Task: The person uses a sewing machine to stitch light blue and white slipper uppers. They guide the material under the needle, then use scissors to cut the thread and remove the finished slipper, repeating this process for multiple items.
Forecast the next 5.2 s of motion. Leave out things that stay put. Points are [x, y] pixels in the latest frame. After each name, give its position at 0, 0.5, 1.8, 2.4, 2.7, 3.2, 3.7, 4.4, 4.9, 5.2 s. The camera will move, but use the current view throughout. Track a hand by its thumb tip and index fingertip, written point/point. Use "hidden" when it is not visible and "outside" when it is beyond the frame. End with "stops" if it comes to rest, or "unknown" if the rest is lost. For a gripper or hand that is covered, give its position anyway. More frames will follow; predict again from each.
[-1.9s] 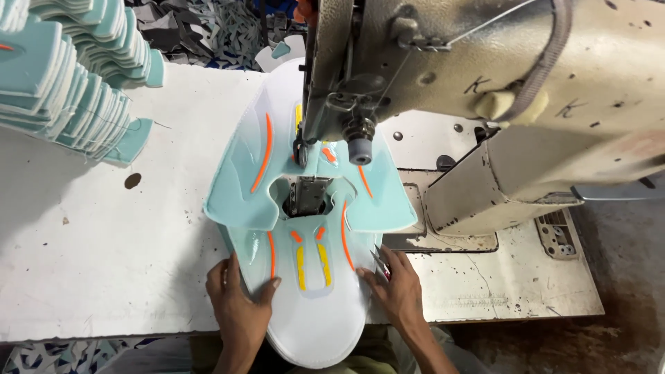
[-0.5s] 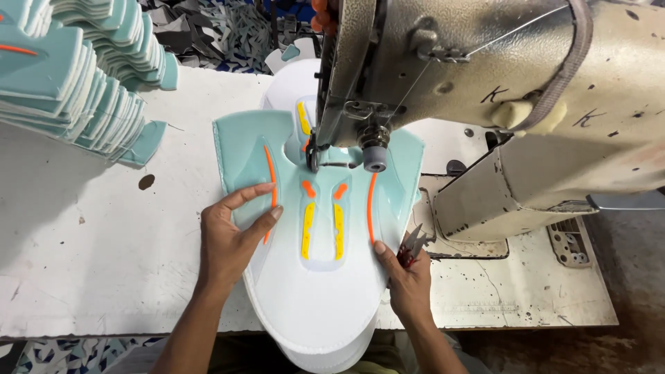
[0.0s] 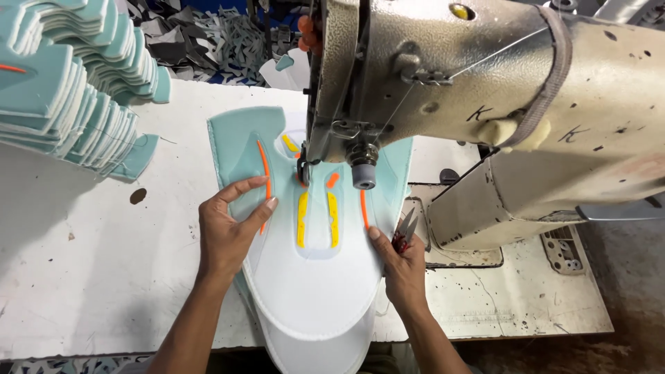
red-handled thread scissors: [404, 232] [399, 216] [408, 153] [399, 201] [399, 185] [396, 168] [387, 224] [391, 180] [394, 147] [397, 151]
blue and white slipper upper: [295, 137] hidden [251, 67] hidden hidden hidden hidden hidden hidden hidden
blue and white slipper upper: [317, 219] [316, 204] [310, 201] [311, 204] [312, 191] [315, 177] [320, 179] [331, 182] [327, 181] [325, 189]
left hand: [274, 201]/[265, 182] [207, 168]/[193, 164] [197, 107]/[162, 105] [290, 250]/[275, 215] [294, 234]/[278, 200] [295, 206]/[284, 175] [283, 186]/[289, 159] [310, 220]/[285, 190] [295, 205]/[286, 175] [283, 191]/[282, 162]
right hand: [372, 231]/[366, 230] [377, 212]/[374, 215] [389, 154]/[402, 144] [369, 209]/[367, 188] [369, 191]/[369, 171] [368, 179]/[368, 161] [356, 226]/[353, 213] [342, 279]/[329, 264] [386, 146]/[387, 133] [377, 164]/[388, 154]

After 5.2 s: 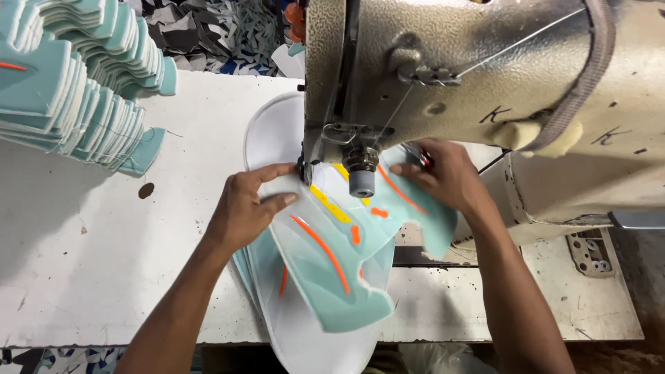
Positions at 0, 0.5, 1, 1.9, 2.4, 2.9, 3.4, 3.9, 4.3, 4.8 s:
red-handled thread scissors: [417, 156] [432, 231] [426, 223] [431, 264] [403, 304] [465, 356] [420, 283] [422, 237] [420, 213] [427, 209]
blue and white slipper upper: [339, 195] [332, 212] [330, 195] [305, 159] stops
blue and white slipper upper: [303, 317] [303, 317] [303, 317] [303, 317] outside outside [288, 330] [311, 259] [320, 227] [322, 208]
left hand: [295, 196]/[295, 166] [289, 189]/[260, 147] [289, 205]/[267, 170] [251, 274]/[229, 251] [286, 310]/[250, 280] outside [268, 253]/[265, 231] [274, 219]/[267, 196] [276, 199]/[267, 179] [219, 187]/[213, 176]
right hand: [395, 169]/[407, 158] [398, 232]/[400, 225] [395, 219]/[396, 212] [413, 267]/[422, 253] [374, 305]/[391, 291] [417, 337]/[440, 319] [385, 278]/[389, 259] [388, 234]/[392, 222] [386, 210]/[387, 204] [413, 218]/[419, 202]

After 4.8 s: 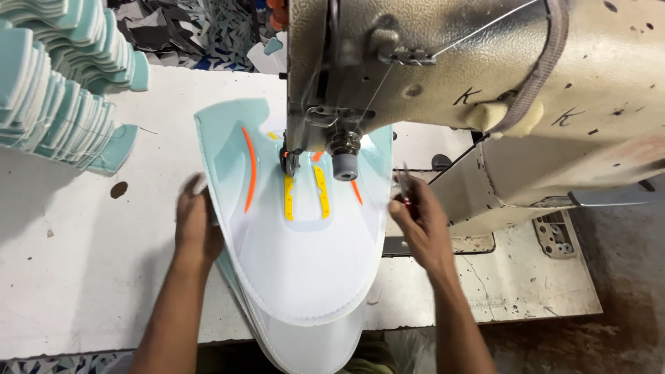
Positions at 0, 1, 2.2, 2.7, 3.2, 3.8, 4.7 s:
red-handled thread scissors: [404, 189] hidden [394, 181] [393, 160] [394, 174] [353, 252] [403, 159]
blue and white slipper upper: [276, 133] [255, 35] hidden hidden hidden hidden hidden
blue and white slipper upper: [306, 197] [306, 197] [301, 188] [305, 174] [306, 169] [318, 172] [321, 188]
left hand: [197, 176]/[190, 166] [206, 71]/[224, 64] [282, 237]/[265, 200] [286, 207]/[269, 173] [279, 192]/[274, 158] [274, 231]/[221, 195] [267, 188]/[274, 159]
right hand: [391, 197]/[396, 183] [350, 140]/[357, 138] [363, 194]/[363, 169] [364, 174]/[364, 151] [364, 185]/[362, 167] [330, 245]/[325, 229] [382, 175]/[388, 164]

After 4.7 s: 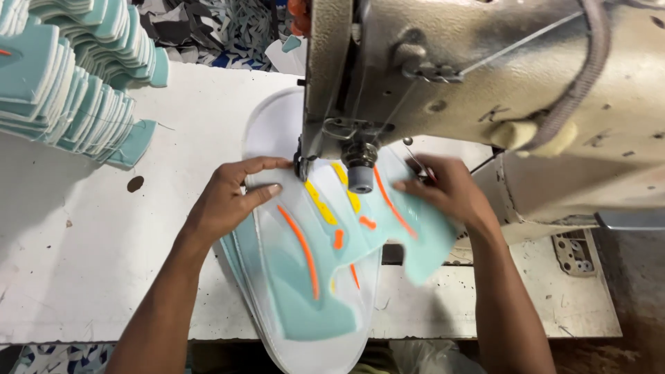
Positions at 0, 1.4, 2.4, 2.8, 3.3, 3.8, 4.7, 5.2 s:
red-handled thread scissors: [421, 169] [438, 192] [401, 338] [416, 267] [409, 254] [402, 232] [382, 155] [411, 184]
blue and white slipper upper: [335, 195] [304, 160] [304, 160] [304, 160] [304, 160] [304, 160] [281, 77] [281, 26]
blue and white slipper upper: [343, 286] [343, 286] outside [290, 313] [307, 242] [305, 214] [324, 202] [324, 202]
left hand: [279, 191]/[287, 161] [195, 179]/[201, 168] outside/[197, 332] [266, 239]/[247, 201] [270, 208]/[256, 169] [268, 183]/[256, 146] [227, 118]/[242, 111] [254, 80]/[251, 74]
right hand: [398, 185]/[404, 173] [415, 191]/[405, 186] [381, 350]/[393, 312] [375, 259]/[386, 244] [374, 254]/[375, 244] [365, 228]/[359, 230] [381, 165]/[385, 143] [337, 136]/[334, 120]

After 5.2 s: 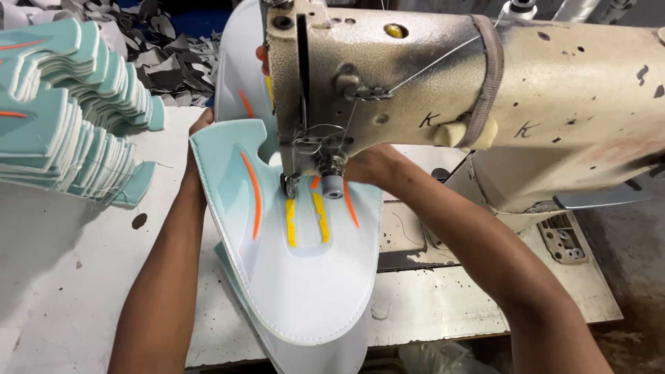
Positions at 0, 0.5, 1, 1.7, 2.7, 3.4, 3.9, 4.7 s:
red-handled thread scissors: [386, 199] [415, 220] [386, 209] [384, 182] [373, 243] [415, 247] [407, 197] [404, 232]
blue and white slipper upper: [255, 78] [235, 111] hidden hidden hidden hidden hidden hidden
blue and white slipper upper: [306, 220] [306, 220] [302, 227] [307, 199] [311, 198] [321, 202] [320, 222] [308, 216]
left hand: [237, 125]/[234, 120] [228, 250]/[198, 213] [285, 270]/[270, 232] [288, 225]/[272, 193] [277, 198]/[267, 163] [301, 233]/[280, 204] [277, 215]/[282, 190] [271, 230]/[251, 200]
right hand: [316, 165]/[311, 152] [386, 224]/[393, 197] [356, 220]/[358, 200] [358, 192]/[358, 175] [343, 248]/[339, 233] [402, 237]/[392, 225] [384, 212]/[388, 196] [374, 236]/[377, 217]

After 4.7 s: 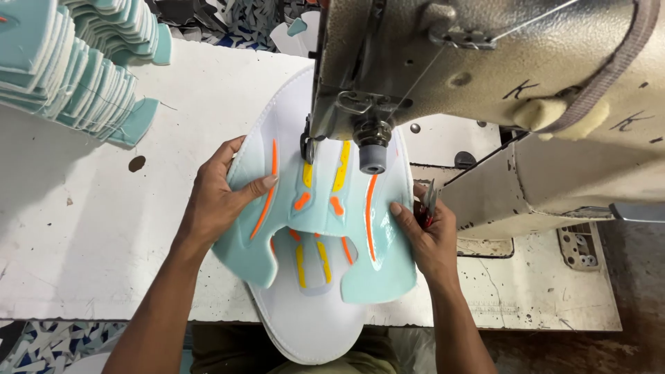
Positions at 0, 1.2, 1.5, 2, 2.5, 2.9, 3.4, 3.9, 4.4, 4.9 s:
red-handled thread scissors: [428, 207] [395, 276] [400, 272] [413, 263] [417, 228] [415, 210] [429, 203] [436, 203] [445, 204] [455, 205]
blue and white slipper upper: [324, 171] [294, 111] [294, 111] [294, 111] [294, 111] [294, 111] [293, 61] [292, 19] outside hidden
blue and white slipper upper: [313, 264] [311, 299] outside [294, 279] [306, 230] [311, 206] [323, 184] [323, 184] [323, 184] [325, 191]
left hand: [277, 181]/[259, 143] [281, 295]/[272, 263] outside [262, 235]/[256, 213] [267, 202]/[257, 181] [269, 181]/[259, 161] [203, 171]/[188, 162] [216, 70]/[247, 69] [261, 39]/[232, 5] [292, 235]/[286, 194]
right hand: [394, 206]/[399, 185] [372, 277]/[384, 261] [382, 341]/[387, 309] [375, 261]/[371, 252] [378, 225]/[377, 221] [378, 205]/[374, 206] [424, 216]/[425, 200] [379, 122]/[381, 117] [381, 112]/[386, 107] [421, 210]/[433, 157]

